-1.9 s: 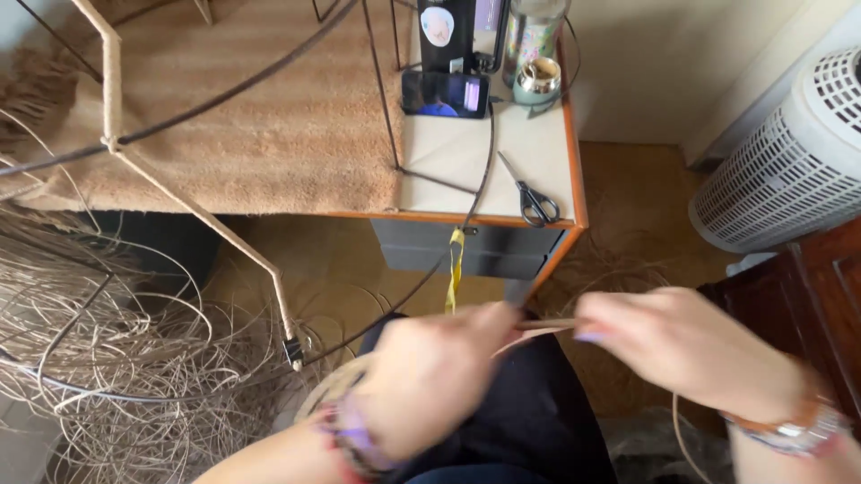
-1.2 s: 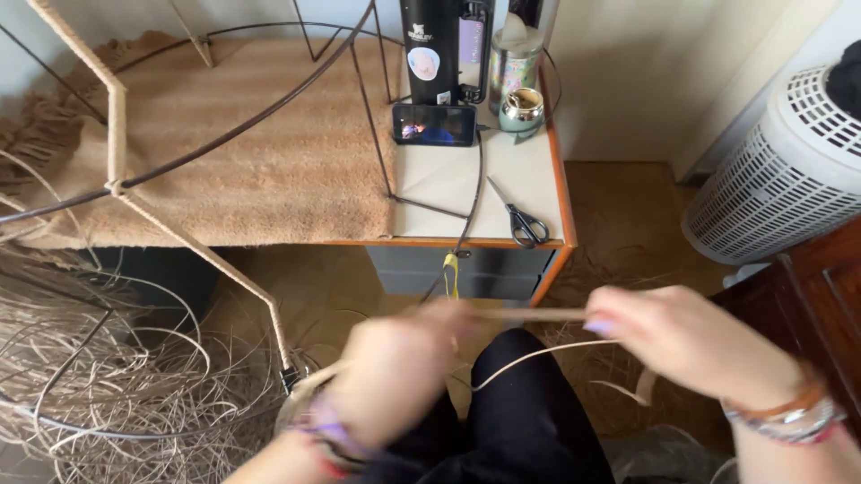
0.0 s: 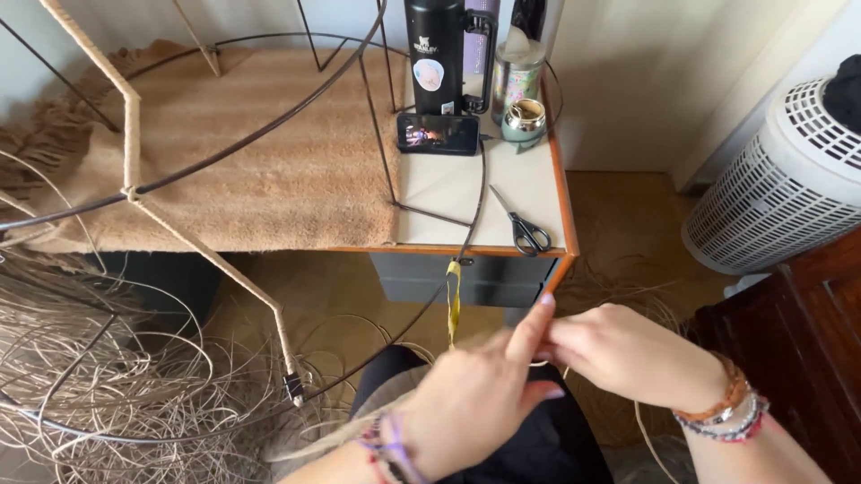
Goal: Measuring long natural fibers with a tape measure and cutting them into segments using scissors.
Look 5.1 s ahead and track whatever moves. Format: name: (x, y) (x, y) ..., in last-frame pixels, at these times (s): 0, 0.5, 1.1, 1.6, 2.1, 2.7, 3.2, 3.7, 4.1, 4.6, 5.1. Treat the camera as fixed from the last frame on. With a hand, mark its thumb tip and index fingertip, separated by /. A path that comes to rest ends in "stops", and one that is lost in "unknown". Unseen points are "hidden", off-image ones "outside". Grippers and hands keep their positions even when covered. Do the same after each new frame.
bunch of long tan fibers: (543, 352) (497, 298) (508, 312) (520, 317) (522, 343) (524, 341) (518, 343) (491, 338) (483, 336) (495, 344) (513, 310)
left hand: (552, 386)/(539, 295) (364, 332)/(373, 316) (340, 327)/(326, 327) (399, 336)/(415, 325) (510, 355)/(506, 316) (522, 357)/(509, 315) (513, 381)/(509, 302) (461, 357)/(451, 300) (394, 351)/(383, 351) (464, 365)/(457, 362) (498, 327)/(491, 330)
right hand: (551, 360)/(555, 360) (634, 325)/(637, 329) (678, 328)/(691, 346) (630, 333)/(634, 338) (544, 356)/(558, 359) (545, 358)/(544, 359) (528, 359)/(529, 357) (548, 348)/(554, 345) (568, 339)/(577, 346) (534, 339)/(551, 345) (522, 290)/(524, 295)

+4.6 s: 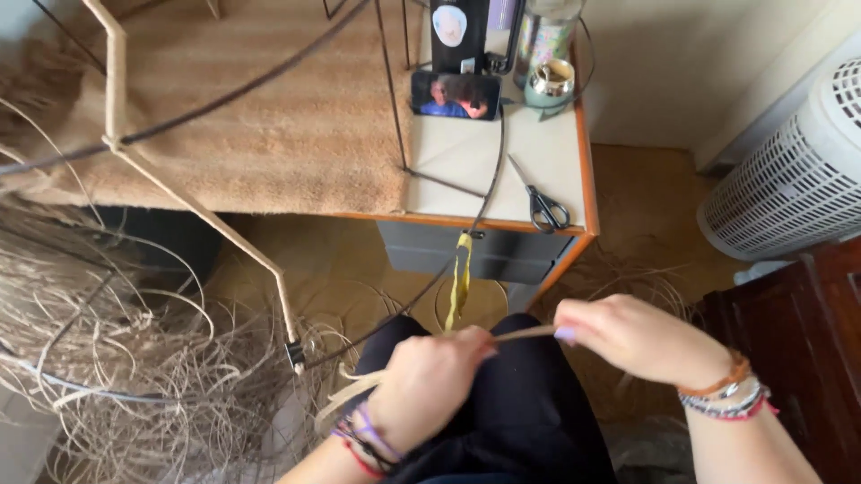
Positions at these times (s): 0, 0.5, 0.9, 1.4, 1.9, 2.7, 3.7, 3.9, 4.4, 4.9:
black-handled scissors: (538, 200) (538, 200) (543, 202) (562, 351) (538, 359) (564, 228) (550, 196) stops
bunch of long tan fibers: (522, 333) (540, 298) (498, 285) (478, 291) (513, 355) (503, 313) (513, 296) (527, 304) (480, 324) (522, 364)
left hand: (488, 354)/(480, 350) (523, 315)/(515, 317) (489, 298)/(483, 308) (471, 308)/(470, 308) (509, 368)/(504, 390) (504, 328)/(528, 318) (513, 310)/(540, 307) (527, 314)/(553, 322) (362, 240)/(377, 240) (484, 333)/(470, 273)
right hand: (564, 332)/(582, 339) (552, 277)/(553, 282) (554, 231)/(560, 218) (569, 379)/(556, 393) (535, 396)/(519, 394) (560, 269)/(581, 265) (527, 347)/(513, 347) (529, 350)/(516, 338) (548, 370)/(544, 371) (575, 381)/(588, 382)

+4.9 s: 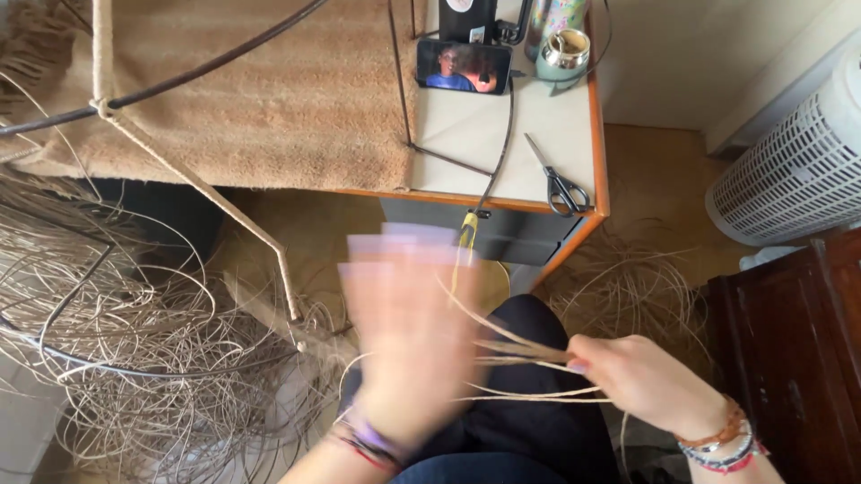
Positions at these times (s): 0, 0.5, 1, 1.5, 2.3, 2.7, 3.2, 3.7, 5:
bunch of long tan fibers: (522, 352) (523, 305) (555, 340) (480, 308) (567, 347) (557, 348) (550, 318) (556, 308) (564, 322)
left hand: (485, 322)/(471, 262) (379, 290)/(377, 278) (535, 348)/(529, 336) (554, 371)/(562, 292) (519, 351)/(514, 345) (529, 363)/(539, 273) (412, 312)/(414, 299) (388, 299)/(388, 285) (514, 347)/(522, 273)
right hand: (575, 369)/(589, 371) (653, 348)/(657, 343) (578, 357)/(587, 349) (567, 355)/(570, 344) (627, 363)/(626, 363) (616, 366)/(618, 372) (657, 354)/(662, 359) (723, 339)/(720, 357) (637, 344)/(640, 349)

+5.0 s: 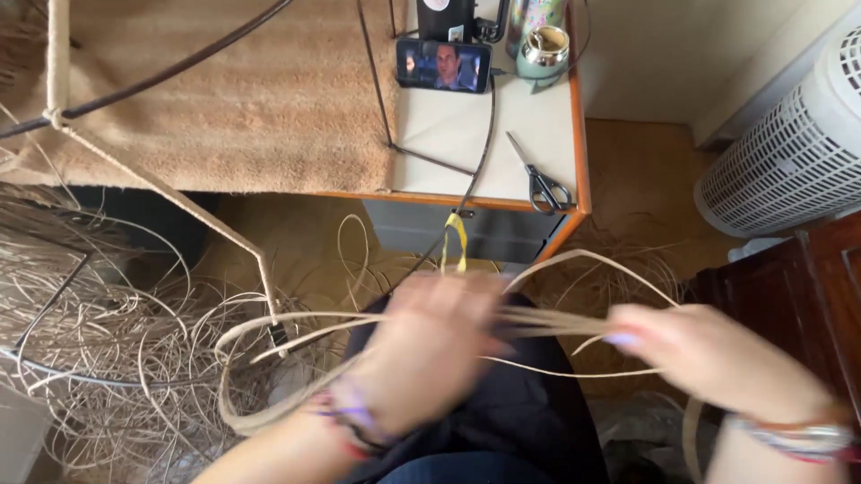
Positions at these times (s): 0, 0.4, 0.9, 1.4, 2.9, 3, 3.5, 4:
bunch of long tan fibers: (552, 323) (538, 307) (551, 318) (558, 329) (535, 299) (440, 318) (520, 329) (504, 312)
left hand: (499, 351)/(505, 277) (393, 306)/(379, 303) (421, 326)/(431, 317) (515, 343)/(502, 337) (437, 326)/(449, 287) (554, 389)/(574, 298) (474, 358)/(484, 294) (436, 326)/(447, 304)
right hand: (623, 343)/(627, 348) (692, 337)/(690, 353) (684, 356)/(676, 348) (612, 345)/(621, 345) (651, 338)/(652, 344) (584, 362)/(583, 352) (575, 347)/(592, 347) (568, 326)/(582, 331)

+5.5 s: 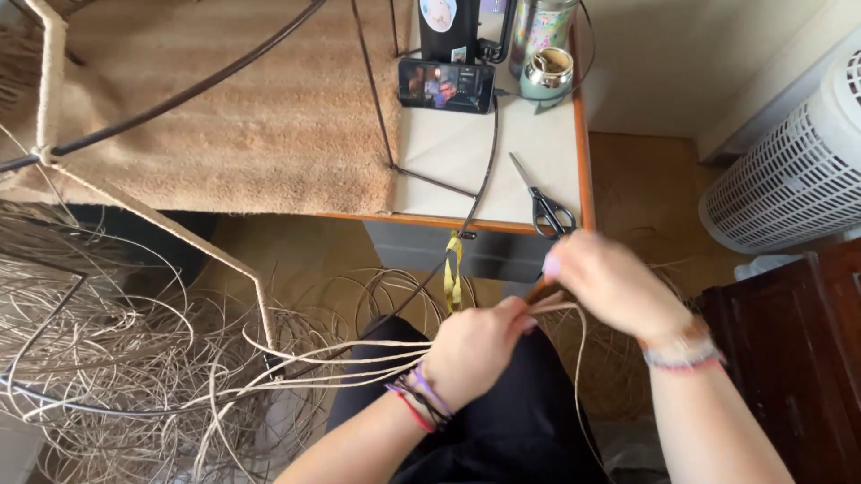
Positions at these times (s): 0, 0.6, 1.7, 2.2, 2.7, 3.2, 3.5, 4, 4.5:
black-handled scissors: (541, 202) (567, 218) (553, 365) (551, 199) (543, 202) stops
bunch of long tan fibers: (541, 305) (492, 294) (513, 352) (487, 324) (480, 323) (479, 345) (481, 348) (489, 376) (555, 214)
single tan fiber strand: hidden hidden hidden (505, 412) (509, 435) (574, 448) (555, 439) (524, 450) (524, 450)
left hand: (527, 321)/(517, 319) (483, 310)/(487, 310) (503, 371)/(500, 394) (481, 342)/(508, 316) (477, 341)/(503, 308) (473, 363)/(479, 375) (473, 370)/(475, 391) (473, 383)/(464, 377) (388, 316)/(367, 319)
right hand: (557, 263)/(554, 277) (568, 247)/(579, 224) (557, 404)/(543, 407) (559, 217)/(569, 210) (485, 398)/(480, 374) (491, 412)/(495, 420) (489, 438)/(486, 427) (512, 391)/(525, 388) (687, 345)/(689, 345)

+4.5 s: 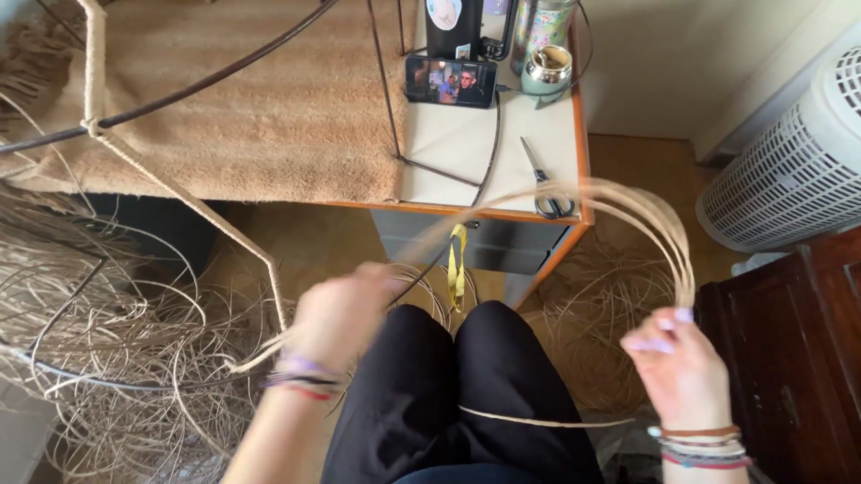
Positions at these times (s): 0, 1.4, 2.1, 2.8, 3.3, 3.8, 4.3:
bunch of long tan fibers: (552, 192) (406, 251) (430, 233) (485, 328) (520, 326) (557, 338) (514, 340)
left hand: (393, 291)/(373, 295) (278, 282)/(289, 281) (326, 290)/(319, 290) (297, 296)/(285, 307) (486, 379)/(483, 380) (290, 289)/(275, 298) (462, 343)/(456, 343)
right hand: (676, 316)/(677, 314) (484, 343)/(482, 363) (504, 336)/(518, 360) (596, 328)/(571, 356) (503, 354)/(485, 358) (586, 368)/(581, 349) (508, 348)/(502, 350)

